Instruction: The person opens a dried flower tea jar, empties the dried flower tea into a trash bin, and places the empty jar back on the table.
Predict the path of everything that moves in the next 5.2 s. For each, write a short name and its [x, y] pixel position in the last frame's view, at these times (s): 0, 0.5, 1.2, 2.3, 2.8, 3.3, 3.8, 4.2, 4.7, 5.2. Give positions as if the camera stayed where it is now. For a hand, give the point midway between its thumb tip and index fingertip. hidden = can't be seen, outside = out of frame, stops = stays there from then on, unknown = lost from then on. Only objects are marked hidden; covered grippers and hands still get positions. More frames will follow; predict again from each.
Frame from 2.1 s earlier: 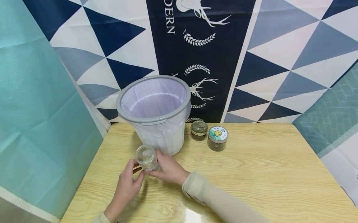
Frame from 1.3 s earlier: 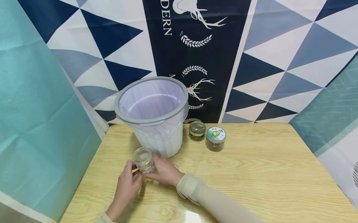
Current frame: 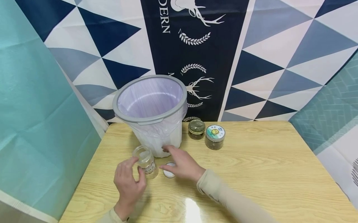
clear plastic jar of dried flower tea: [214, 139] [214, 139] [214, 139] [213, 137] [218, 127] [214, 128] [205, 140] [203, 145] stops
jar lid with green and white flower label: [215, 133] [215, 133] [215, 133] [214, 131] [217, 122] [211, 123] [199, 137] [196, 143] stops
left hand: [143, 162] [151, 133] [159, 119] [158, 121] [158, 118] [189, 138] [209, 137] [211, 138] [208, 138] [207, 136]
right hand: [167, 156] [207, 125] [217, 129] [218, 136] [222, 128] [218, 129] [207, 141] [204, 145] stops

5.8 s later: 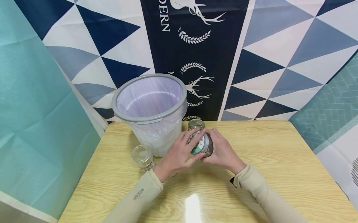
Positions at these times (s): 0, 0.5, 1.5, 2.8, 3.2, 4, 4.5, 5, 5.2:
left hand: [211, 141] [209, 140] [211, 143] [212, 148] [212, 145] [213, 147] [213, 150] [214, 146] [214, 146]

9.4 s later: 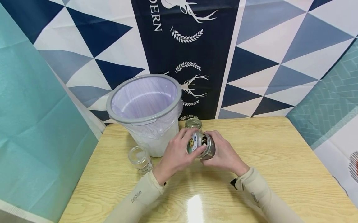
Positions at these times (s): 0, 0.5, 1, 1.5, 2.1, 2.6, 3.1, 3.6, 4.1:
clear plastic jar of dried flower tea: [206, 146] [208, 143] [211, 139] [212, 138] stops
jar lid with green and white flower label: [194, 143] [190, 142] [183, 154] [188, 168] [187, 174] [186, 173] stops
left hand: [208, 138] [202, 138] [195, 153] [200, 167] [199, 171] [195, 170] [195, 173] [195, 170] [180, 138]
right hand: [209, 147] [212, 145] [215, 141] [216, 139] [215, 139] [216, 139] stops

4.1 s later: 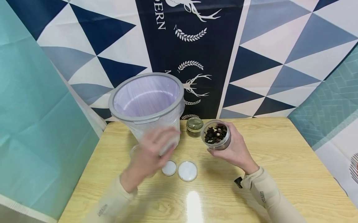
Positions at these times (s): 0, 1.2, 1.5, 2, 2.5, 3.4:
clear plastic jar of dried flower tea: [216, 136] [215, 104] [199, 78] [176, 59] [169, 56] [168, 53]
left hand: [182, 137] [120, 92] [121, 91] [122, 90] [126, 89] [127, 89]
right hand: [219, 136] [216, 107] [203, 82] [183, 64] [177, 59] [177, 54]

